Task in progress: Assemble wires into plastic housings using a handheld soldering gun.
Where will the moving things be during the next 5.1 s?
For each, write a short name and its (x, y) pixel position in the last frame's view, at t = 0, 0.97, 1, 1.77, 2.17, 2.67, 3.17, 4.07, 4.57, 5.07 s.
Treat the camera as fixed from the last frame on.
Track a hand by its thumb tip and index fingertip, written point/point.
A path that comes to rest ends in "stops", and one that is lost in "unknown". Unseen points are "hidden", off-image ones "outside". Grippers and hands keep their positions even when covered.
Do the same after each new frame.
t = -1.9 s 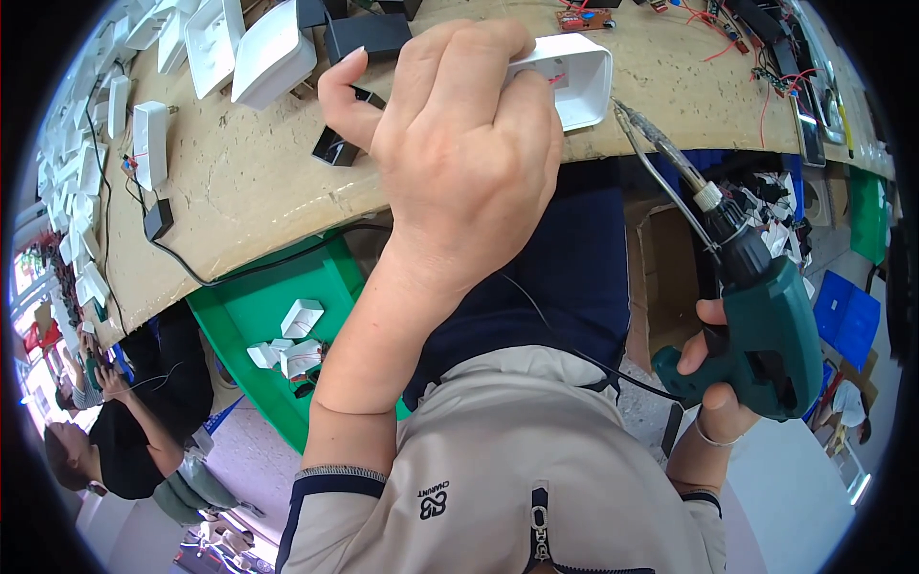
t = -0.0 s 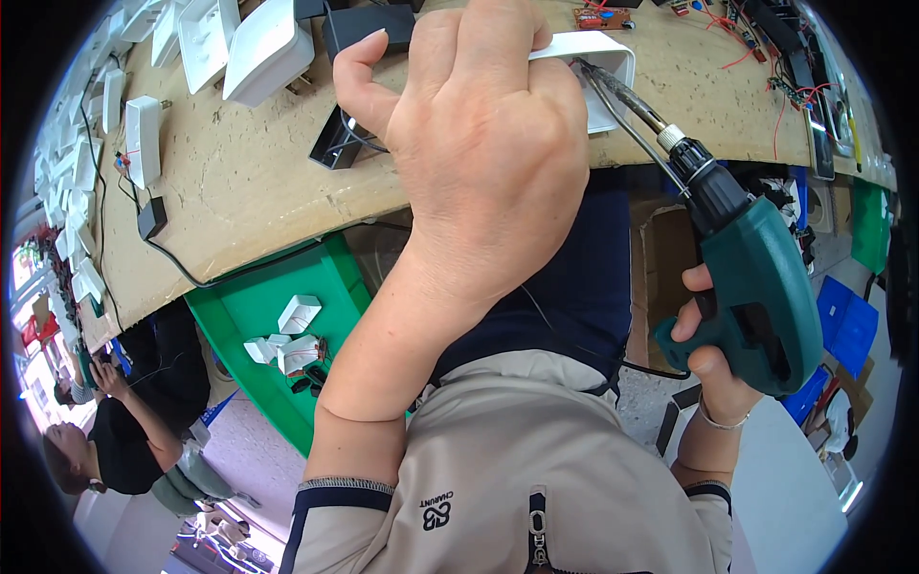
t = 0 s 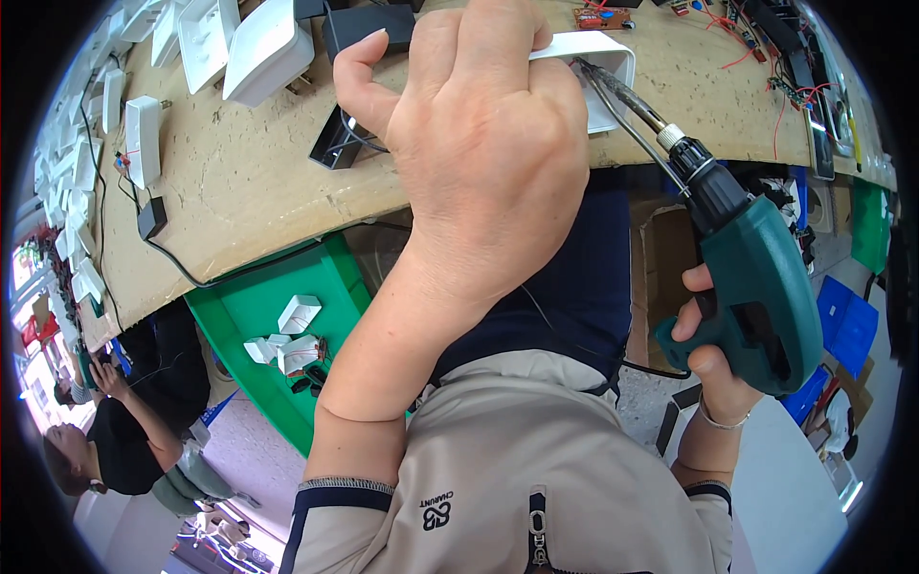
green soldering gun: (750, 273) (756, 278) (757, 279) (753, 275) (751, 281) (760, 309) (793, 323) (800, 331) (798, 327) (805, 323)
white plastic housing: hidden hidden hidden hidden hidden hidden (580, 81) (270, 363) hidden hidden
white plastic housing: (267, 52) (267, 52) (267, 52) (267, 52) (267, 52) (267, 52) (267, 52) (267, 52) (279, 69) (535, 78)
black box module with red wires: hidden hidden hidden hidden hidden hidden (339, 129) (304, 434) (304, 434) hidden
right hand: (692, 365)/(717, 254) (692, 368)/(722, 262) (695, 371)/(725, 259) (687, 367)/(733, 246) (682, 366)/(729, 253) (688, 397)/(736, 278) (727, 405)/(767, 289) (736, 406)/(783, 290) (737, 392)/(783, 282) (741, 390)/(788, 280)

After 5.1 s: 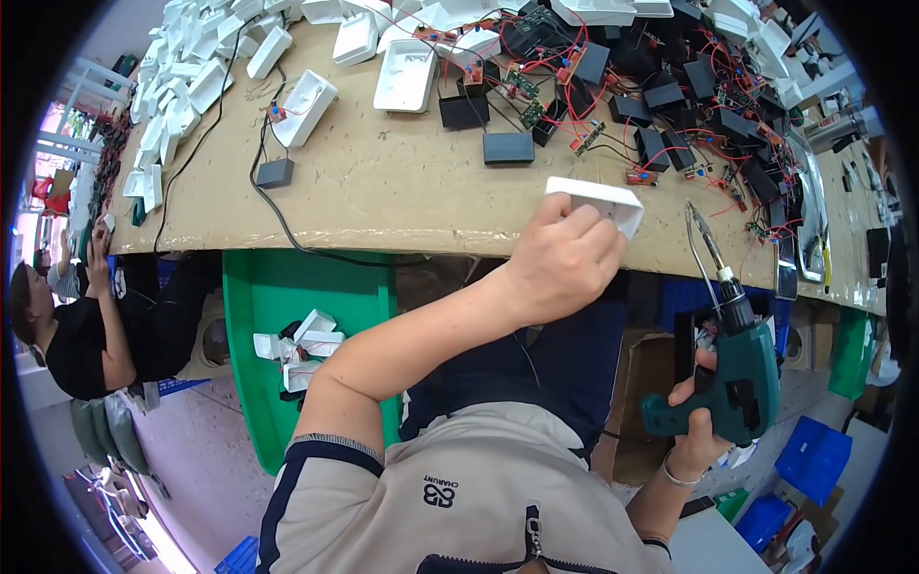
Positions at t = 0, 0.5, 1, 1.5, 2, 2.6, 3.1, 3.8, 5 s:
green soldering gun: (744, 367) (750, 365) (756, 342) (697, 253) (707, 271) (735, 286) (726, 307) (734, 313) (716, 397)
black box module with red wires: hidden (559, 42) (504, 105) (430, 204) (475, 238) (466, 248) (538, 375) (624, 316) (599, 268)
left hand: (599, 256)/(609, 241) (579, 56)/(565, 29) outside (544, 213)/(556, 201) (592, 291)/(602, 282) (581, 303)/(582, 297) (615, 348)/(613, 347) (607, 325)/(611, 315) (600, 227)/(601, 220)
right hand: (698, 411)/(734, 346) (708, 405)/(739, 347) (723, 392)/(742, 325) (696, 298)/(674, 231) (724, 334)/(665, 240) (739, 350)/(680, 275) (646, 348)/(694, 273) (647, 331)/(703, 284) (662, 424)/(690, 373)

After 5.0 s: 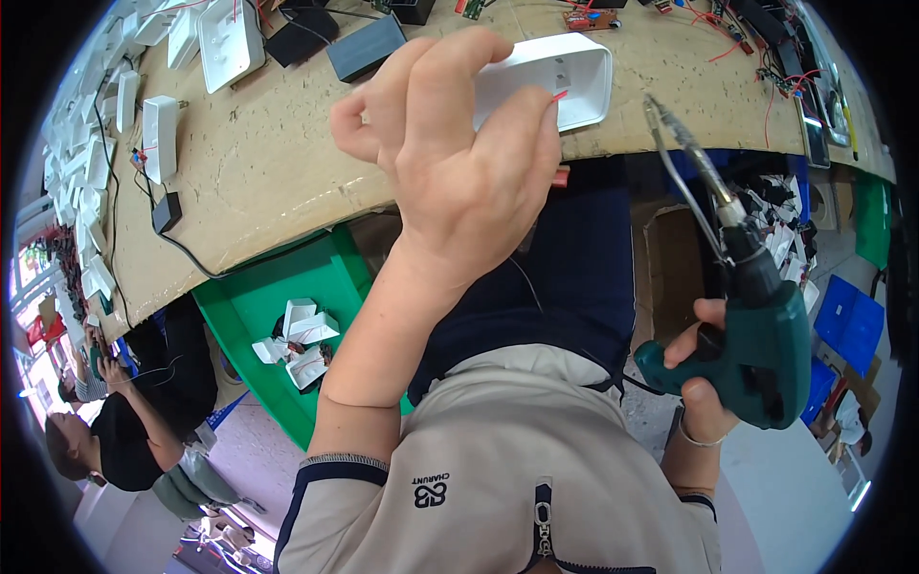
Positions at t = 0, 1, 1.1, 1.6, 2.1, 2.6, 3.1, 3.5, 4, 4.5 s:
green soldering gun: (762, 333) (732, 278) (733, 275) (736, 260) (738, 261) (739, 264) (740, 267) (753, 290) (775, 303) (767, 299)
black box module with red wires: (557, 172) (558, 84) (557, 84) (556, 81) hidden hidden hidden hidden (557, 83) (556, 80)
right hand: (692, 381)/(724, 292) (665, 337)/(693, 256) (670, 334)/(693, 253) (674, 331)/(696, 250) (672, 335)/(694, 277) (672, 338)/(691, 258) (676, 341)/(703, 249) (685, 362)/(715, 262) (715, 367)/(737, 270) (708, 364)/(729, 265)

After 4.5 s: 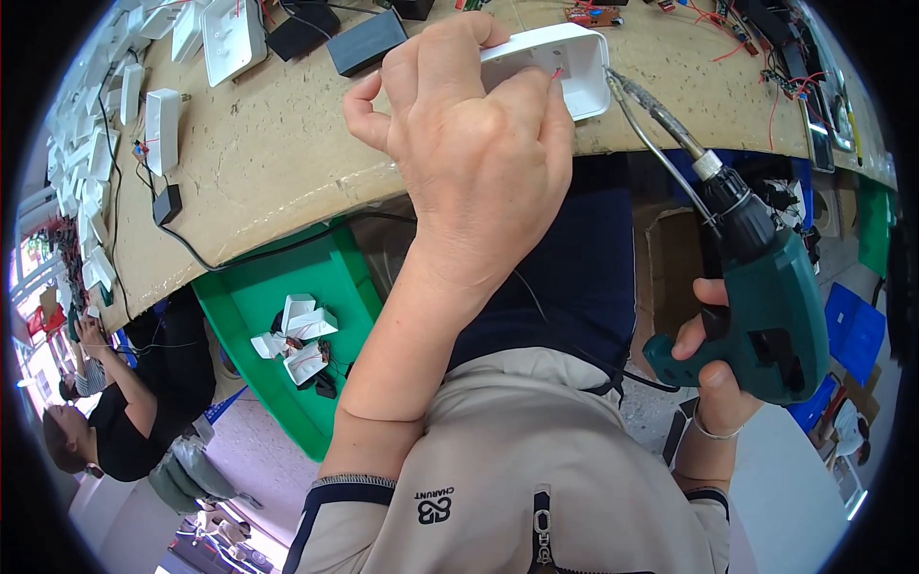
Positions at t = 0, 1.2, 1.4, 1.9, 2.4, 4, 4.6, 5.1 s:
green soldering gun: (770, 301) (774, 177) (808, 262) (761, 289) (749, 267) (746, 265) (743, 263) (782, 320)
white plastic housing: (546, 70) (531, 82) (544, 75) (554, 71) (558, 72) (556, 73) (549, 73) (558, 77)
black box module with red wires: (557, 75) (582, 142) (560, 75) (556, 62) (558, 63) (557, 64) (549, 63) (562, 67)
left hand: (559, 100)/(551, 95) (563, 151)/(569, 143) (547, 93)/(541, 87) (538, 77)/(530, 77) (541, 80)/(530, 74) (542, 79)/(540, 67) (563, 37)/(563, 25) (544, 83)/(538, 75)
right hand: (708, 367)/(732, 267) (786, 260)/(701, 146) (774, 338)/(746, 212) (710, 357)/(720, 259) (689, 340)/(709, 240) (678, 337)/(718, 234) (678, 334)/(713, 232) (709, 383)/(743, 275)

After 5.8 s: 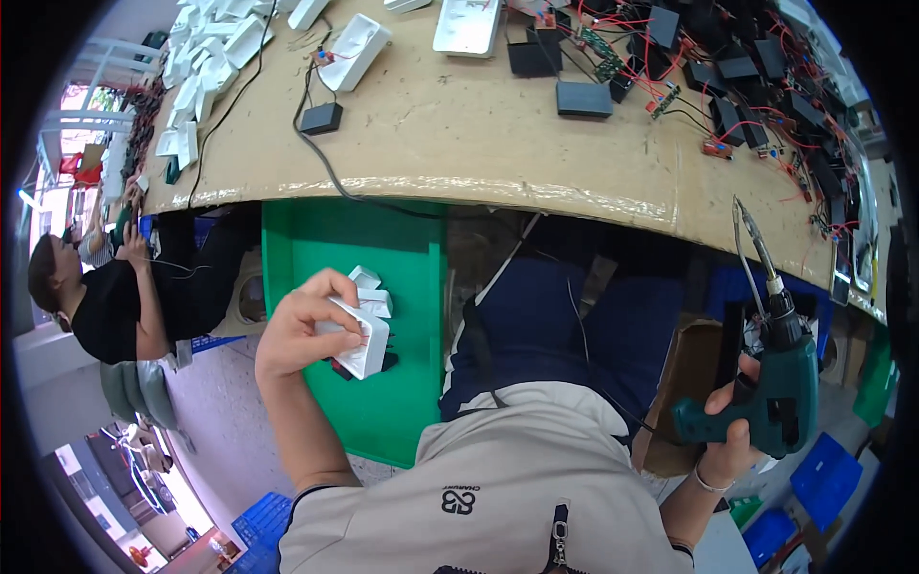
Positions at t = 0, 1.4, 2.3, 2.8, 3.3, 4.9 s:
green soldering gun: (784, 385) (800, 358) (808, 367) (811, 363) (797, 324) (785, 358)
white plastic housing: (468, 24) (468, 24) (468, 24) (468, 24) (468, 24) (647, 174)
black box module with red wires: (725, 122) (725, 122) (719, 128) (713, 52) (526, 144) (662, 188)
left hand: (357, 339)/(357, 327) (654, 87)/(667, 74) (723, 127)/(709, 103) (755, 22)/(758, 28) (520, 70)/(541, 53) (649, 183)/(650, 184)
right hand: (739, 423)/(769, 354) (764, 389)/(783, 334) (778, 392)/(794, 344) (781, 388)/(802, 339) (771, 370)/(777, 296) (744, 393)/(751, 325)

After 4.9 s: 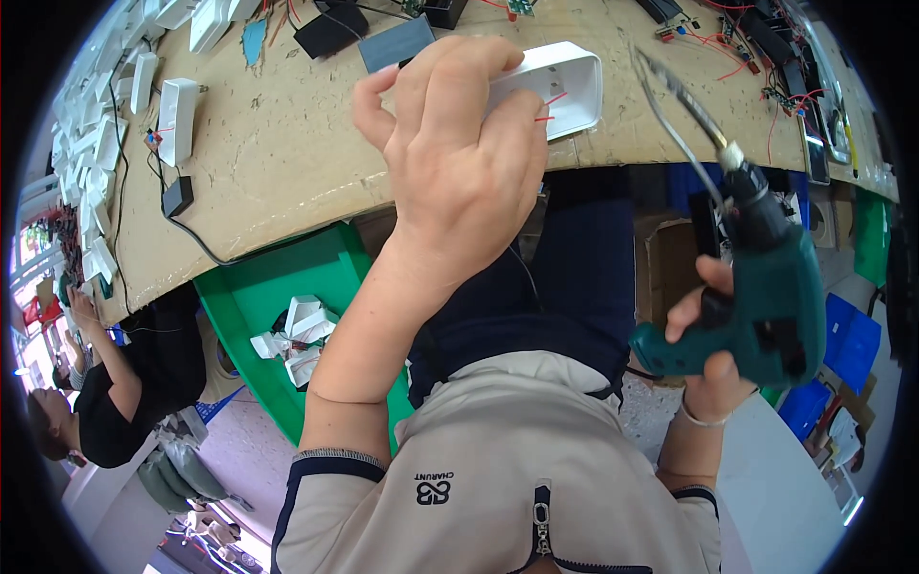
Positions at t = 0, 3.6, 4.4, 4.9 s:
green soldering gun: (775, 298) (772, 238) (726, 154) (788, 196)
black box module with red wires: (546, 112) (555, 99) (554, 144) (567, 107)
left hand: (523, 113)/(521, 116) (550, 121)/(547, 106) (559, 169)/(584, 143) (539, 116)/(545, 108)
right hand: (722, 363)/(722, 252) (745, 327)/(707, 196) (736, 224)/(651, 131) (786, 281)/(704, 166)

